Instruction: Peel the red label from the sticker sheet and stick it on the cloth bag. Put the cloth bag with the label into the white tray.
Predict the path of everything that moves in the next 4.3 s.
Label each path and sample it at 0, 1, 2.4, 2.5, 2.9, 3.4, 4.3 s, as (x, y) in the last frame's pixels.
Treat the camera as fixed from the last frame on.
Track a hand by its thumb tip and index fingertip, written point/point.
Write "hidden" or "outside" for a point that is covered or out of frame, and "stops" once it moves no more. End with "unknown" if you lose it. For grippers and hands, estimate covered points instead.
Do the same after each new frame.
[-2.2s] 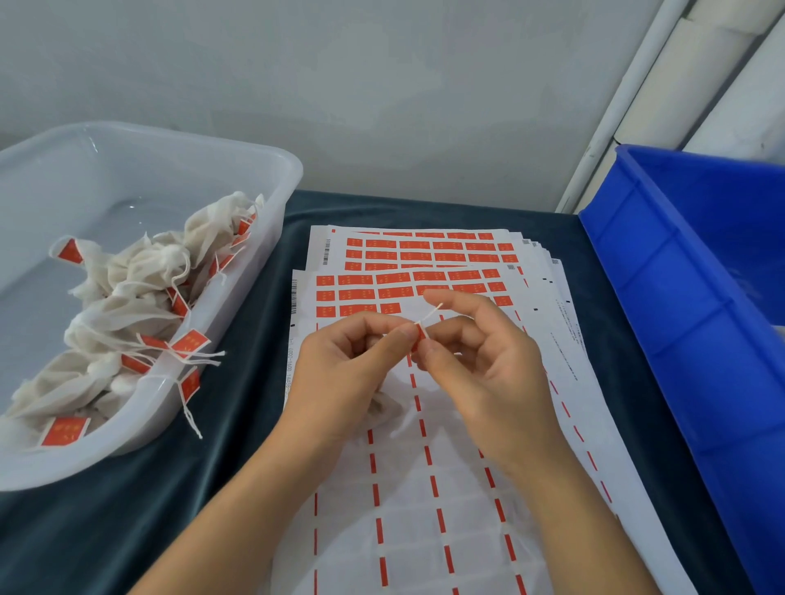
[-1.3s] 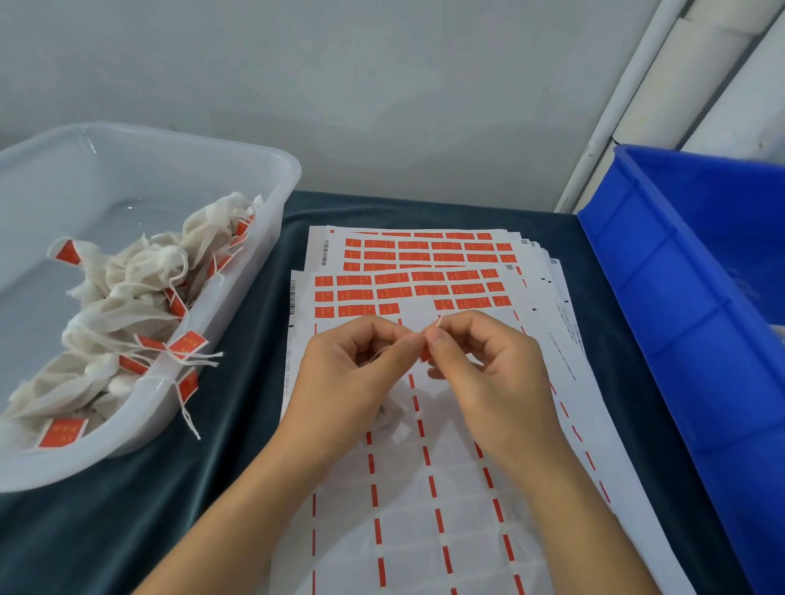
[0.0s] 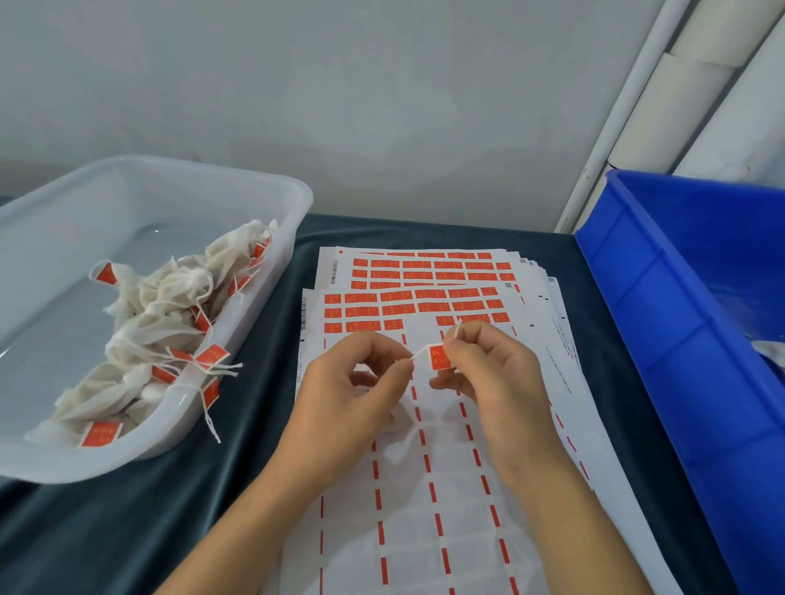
white cloth bag: (390, 415) (18, 328) (118, 350) stops
red label: (440, 357) (74, 324) (143, 381) stops
white cloth bag: hidden hidden (758, 321) (758, 321) (758, 321) (725, 313) (741, 231)
left hand: (406, 362)/(411, 368) (40, 337)/(61, 305) (458, 453)/(465, 417) (458, 463)/(459, 425) (492, 457)/(479, 408) (489, 457)/(482, 404) (490, 451)/(480, 404)
right hand: (441, 337)/(434, 352) (55, 313)/(51, 324) (457, 426)/(452, 407) (462, 427)/(458, 406) (509, 355)/(516, 367) (715, 332)/(709, 302) outside

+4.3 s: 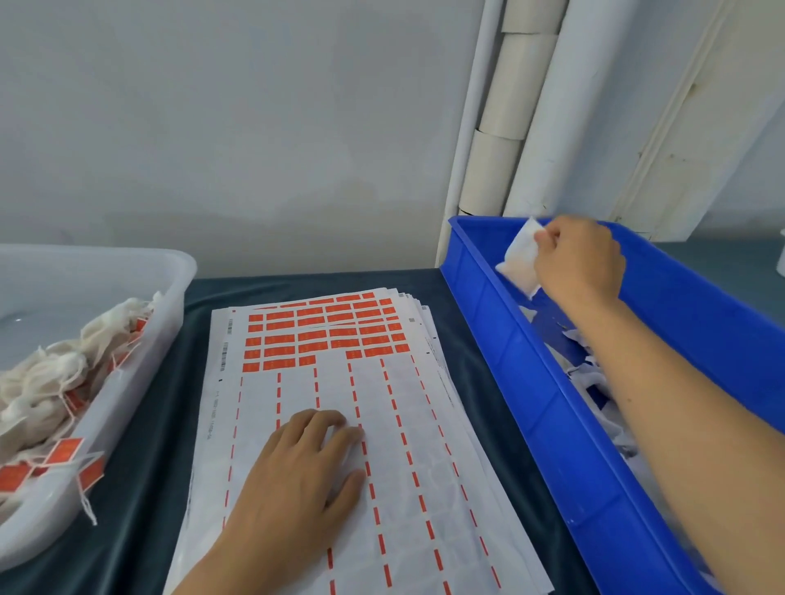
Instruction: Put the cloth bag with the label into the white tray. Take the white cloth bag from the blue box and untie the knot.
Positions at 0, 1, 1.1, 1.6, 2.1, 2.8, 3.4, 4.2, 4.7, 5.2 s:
white cloth bag: (522, 259) (284, 417) (288, 421) (298, 428) (307, 433) (299, 424) (297, 428) (290, 414) (288, 423) (294, 429)
left hand: (371, 463)/(364, 426) (292, 402)/(289, 415) (293, 406)/(291, 419) (315, 407)/(325, 433) (303, 410)/(318, 441) (301, 394)/(322, 410) (299, 397)/(322, 418) (305, 400)/(307, 431) (308, 413)/(310, 427) (310, 421)/(315, 423)
right hand: (549, 229)/(550, 245) (303, 389)/(300, 392) (304, 395)/(304, 398) (339, 376)/(345, 381) (363, 358)/(369, 361) (301, 396)/(303, 383) (320, 383)/(313, 382) (309, 397)/(311, 397) (303, 402)/(301, 404) (306, 402)/(301, 402)

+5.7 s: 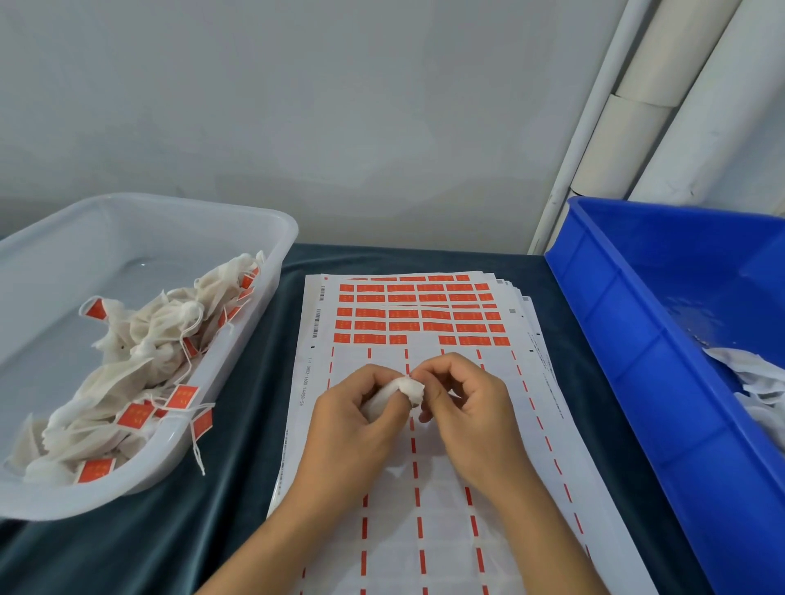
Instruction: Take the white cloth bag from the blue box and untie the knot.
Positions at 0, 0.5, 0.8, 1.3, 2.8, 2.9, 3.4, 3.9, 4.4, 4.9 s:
left hand: (410, 381)/(417, 387) (396, 374)/(400, 380) (398, 379)/(408, 387) (405, 383)/(418, 410) (399, 390)/(410, 411) (402, 390)/(410, 411) (399, 384)/(397, 385) (390, 377)/(410, 380) (387, 373)/(402, 365) (384, 372)/(399, 364)
right hand: (417, 377)/(411, 379) (408, 383)/(400, 382) (405, 378)/(400, 370) (413, 376)/(406, 379) (405, 399)/(417, 398) (404, 402)/(417, 400) (420, 396)/(414, 395) (436, 367)/(418, 384) (416, 370)/(414, 373) (429, 367)/(430, 352)

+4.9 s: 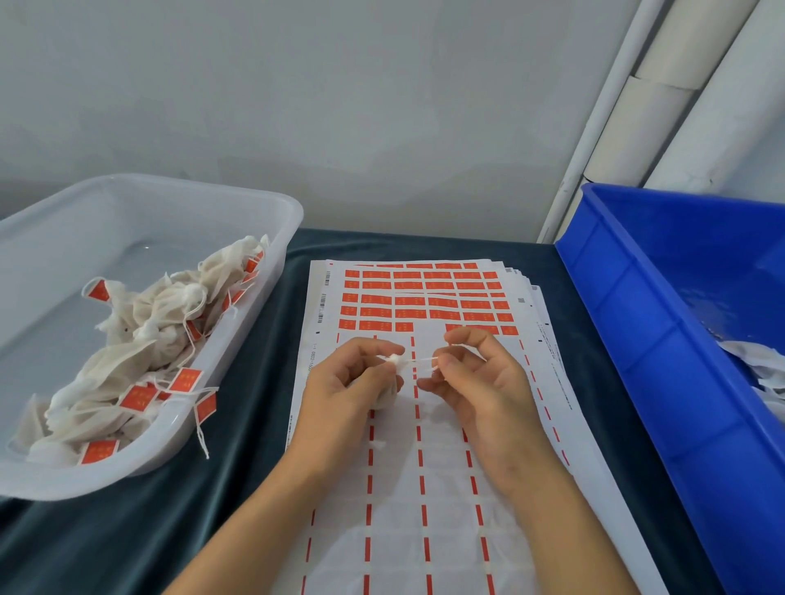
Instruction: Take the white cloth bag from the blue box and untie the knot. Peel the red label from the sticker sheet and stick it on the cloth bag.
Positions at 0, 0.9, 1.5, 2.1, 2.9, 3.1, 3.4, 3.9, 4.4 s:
white cloth bag: (385, 380) (395, 389) (395, 407) (379, 397) (380, 395) (381, 395) (384, 401) (381, 403) (386, 412)
left hand: (389, 359)/(406, 352) (413, 372)/(431, 373) (402, 385)/(421, 393) (412, 363)/(430, 380) (411, 365)/(426, 388) (412, 366)/(426, 391) (416, 367)/(427, 397) (409, 366)/(420, 396) (411, 368)/(418, 399)
right hand: (436, 356)/(437, 340) (466, 354)/(482, 354) (445, 366)/(445, 353) (441, 319)/(467, 311) (427, 312)/(454, 307) (424, 312)/(441, 300) (422, 316)/(429, 289) (367, 320)/(405, 310) (369, 319)/(404, 303)

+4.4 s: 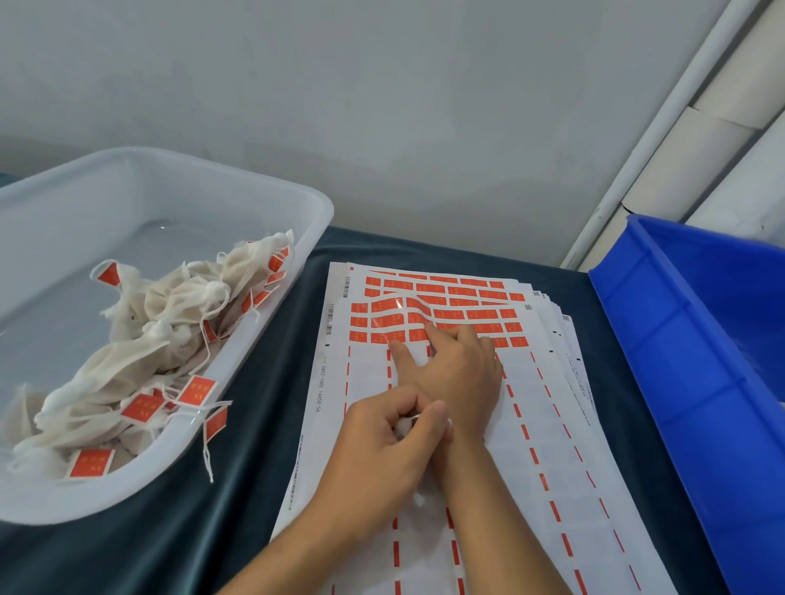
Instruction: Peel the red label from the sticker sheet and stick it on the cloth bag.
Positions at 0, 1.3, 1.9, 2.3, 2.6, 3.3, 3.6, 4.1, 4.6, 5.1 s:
red label: (408, 335) (404, 338) (401, 329) (409, 310) (454, 306) (457, 332) (486, 331) (477, 332) (443, 357) (438, 358)
left hand: (442, 400)/(447, 437) (424, 373)/(430, 395) (407, 363)/(422, 387) (396, 361)/(410, 377) (403, 361)/(416, 373) (448, 383)/(462, 397) (446, 373)/(456, 387) (437, 359)/(449, 372) (421, 352)/(435, 362) (430, 364)/(443, 370)
right hand: (392, 334)/(429, 319) (408, 326)/(419, 319) (379, 335)/(402, 311) (422, 295)/(429, 278) (465, 312)/(485, 283) (455, 363)/(495, 316) (479, 358)/(523, 320) (480, 357)/(515, 321) (453, 364)/(458, 354) (448, 366)/(452, 364)

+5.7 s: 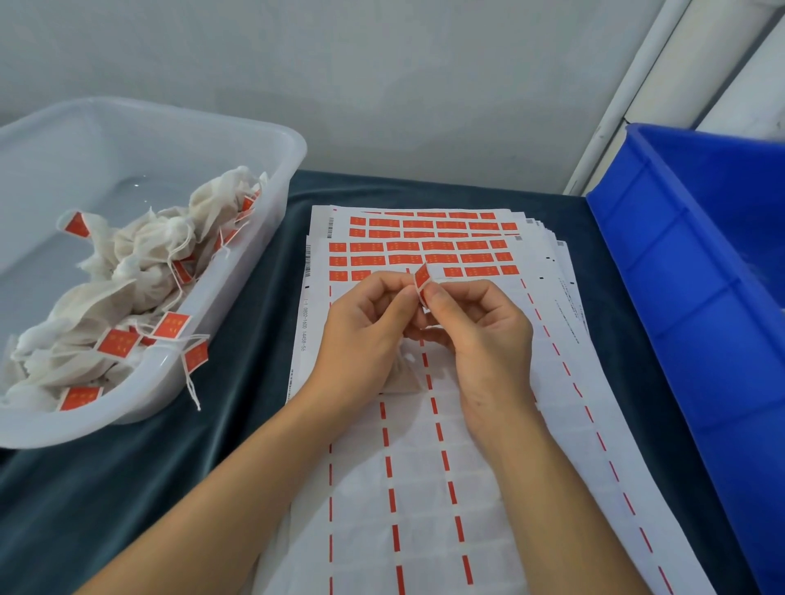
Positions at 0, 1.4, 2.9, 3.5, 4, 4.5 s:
white cloth bag: (402, 373) (400, 374) (381, 332) stops
red label: (423, 283) (426, 286) (424, 288) (429, 297) stops
left hand: (411, 288)/(427, 295) (418, 295)/(428, 299) (417, 296)/(406, 306) (426, 298)/(423, 284) (424, 296)/(420, 287) (418, 288)/(424, 293)
right hand: (431, 288)/(434, 287) (440, 285)/(436, 282) (436, 290)/(429, 295) (446, 284)/(428, 293) stops

